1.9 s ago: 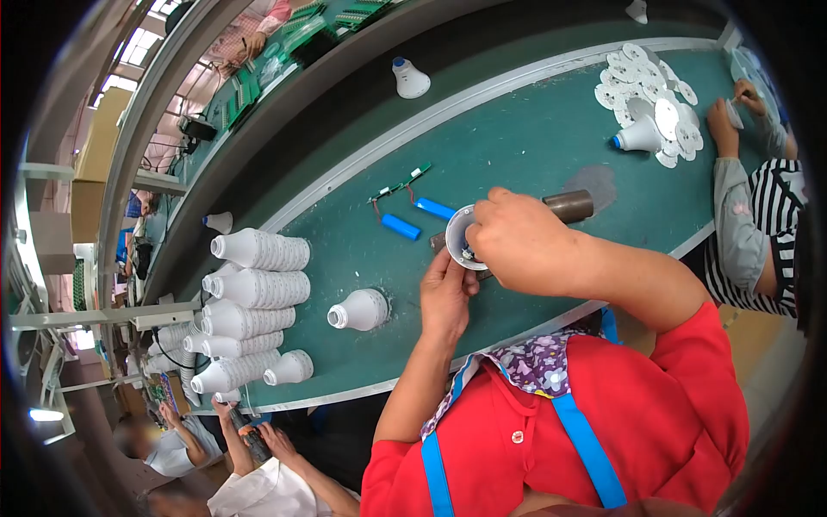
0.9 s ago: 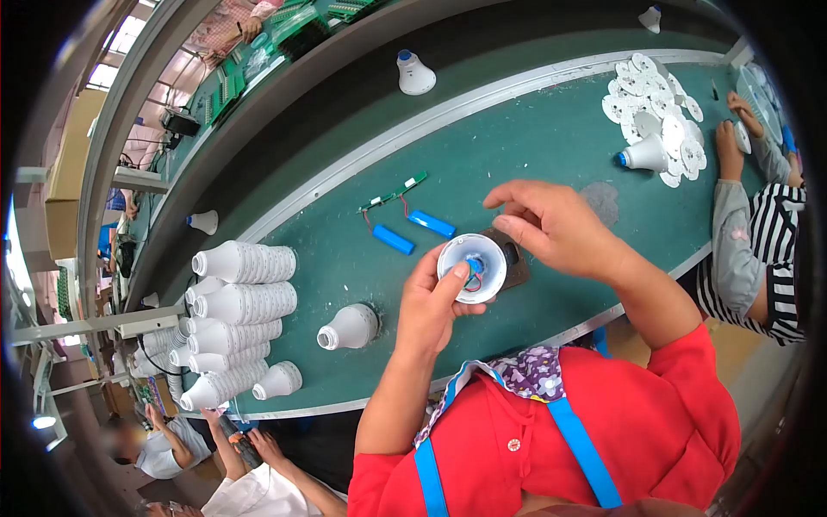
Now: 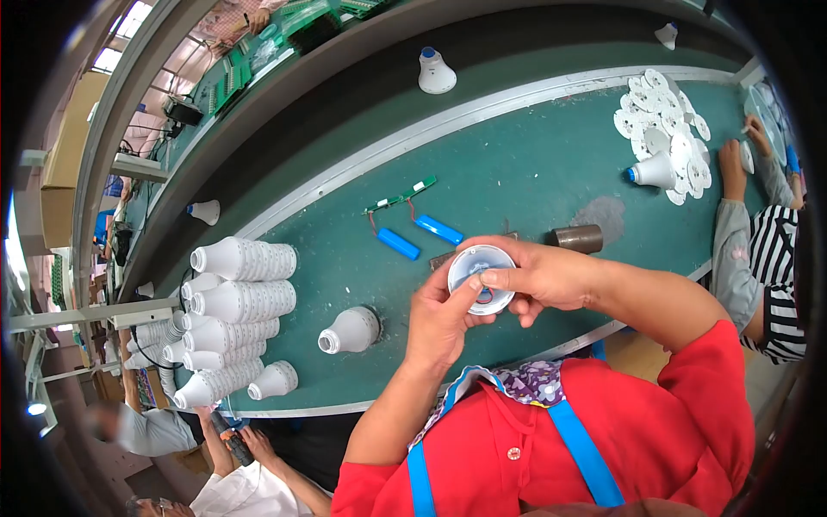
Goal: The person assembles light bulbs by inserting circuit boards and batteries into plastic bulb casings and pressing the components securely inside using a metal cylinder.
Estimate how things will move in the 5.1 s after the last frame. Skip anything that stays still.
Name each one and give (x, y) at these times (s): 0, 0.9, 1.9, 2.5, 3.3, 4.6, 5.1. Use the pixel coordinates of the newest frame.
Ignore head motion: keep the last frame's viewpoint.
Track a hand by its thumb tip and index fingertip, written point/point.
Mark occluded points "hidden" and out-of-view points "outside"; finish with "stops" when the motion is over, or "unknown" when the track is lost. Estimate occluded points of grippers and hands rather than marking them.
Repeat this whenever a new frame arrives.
white bulb casing with blue base and battery: (482, 279) (482, 295) (469, 291) (472, 290) (477, 289) (652, 168) (656, 156)
metal cylinder: (576, 239) (576, 239) (504, 304) (504, 293) (568, 245) (579, 263) (579, 263)
left hand: (476, 276)/(477, 254) (470, 287)/(474, 257) (485, 297)/(466, 259) (485, 298)/(465, 257) (487, 300)/(467, 259) (457, 218)/(443, 201) (400, 240)/(367, 225)
right hand: (480, 275)/(464, 256) (573, 258)/(573, 212) (509, 331)/(494, 308) (510, 322)/(499, 295) (569, 268)/(580, 226) (622, 181)/(657, 141) (639, 157)/(651, 136)

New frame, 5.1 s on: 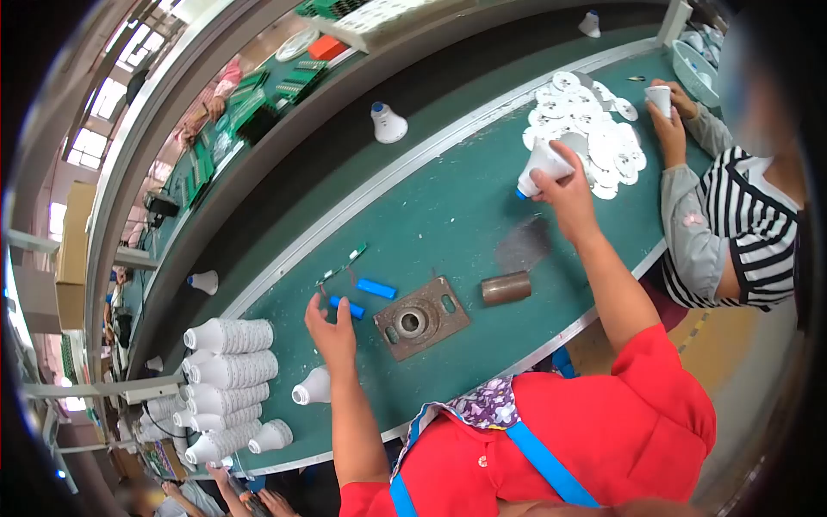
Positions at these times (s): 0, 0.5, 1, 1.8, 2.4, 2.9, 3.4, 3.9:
white bulb casing with blue base and battery: (544, 168) (530, 168) (460, 197) stops
blue battery with green circuit board: (348, 308) (336, 308) (374, 349) (428, 363) (433, 382) (428, 381) (437, 396) (435, 399)
white plastic bulb casing: (313, 386) (313, 386) (313, 386) (313, 386) (282, 406) (366, 390) (394, 382) (412, 376)
left hand: (343, 304)/(316, 296) (346, 311)/(316, 294) (379, 344)/(370, 310) (305, 413)/(273, 406) (266, 426)/(252, 411) (322, 392)/(340, 382) (378, 400)/(357, 381) (382, 395)/(370, 367)
right hand: (532, 173)/(548, 146) (530, 170)/(549, 144) (455, 274)/(449, 265) (413, 349)/(402, 345) (403, 365)/(397, 364) (403, 395)/(391, 383) (413, 384)/(407, 383) (411, 384)/(402, 384)

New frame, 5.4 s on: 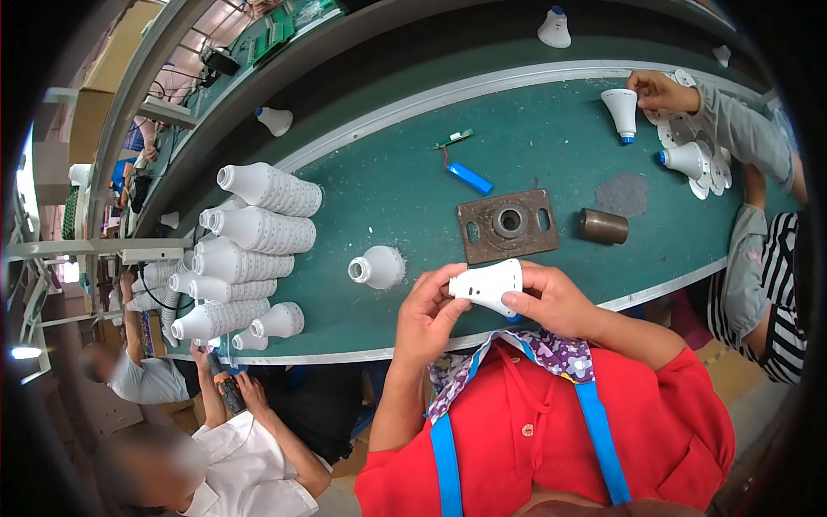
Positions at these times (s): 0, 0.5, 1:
blue battery with green circuit board: (513, 317) (508, 307) (506, 289)
white plastic bulb casing: (490, 286) (489, 277) (467, 271)
left hand: (465, 300)/(461, 267) (465, 301)/(466, 275) (433, 286)/(436, 260)
right hand: (505, 301)/(487, 287) (507, 300)/(488, 281) (515, 283)/(507, 265)

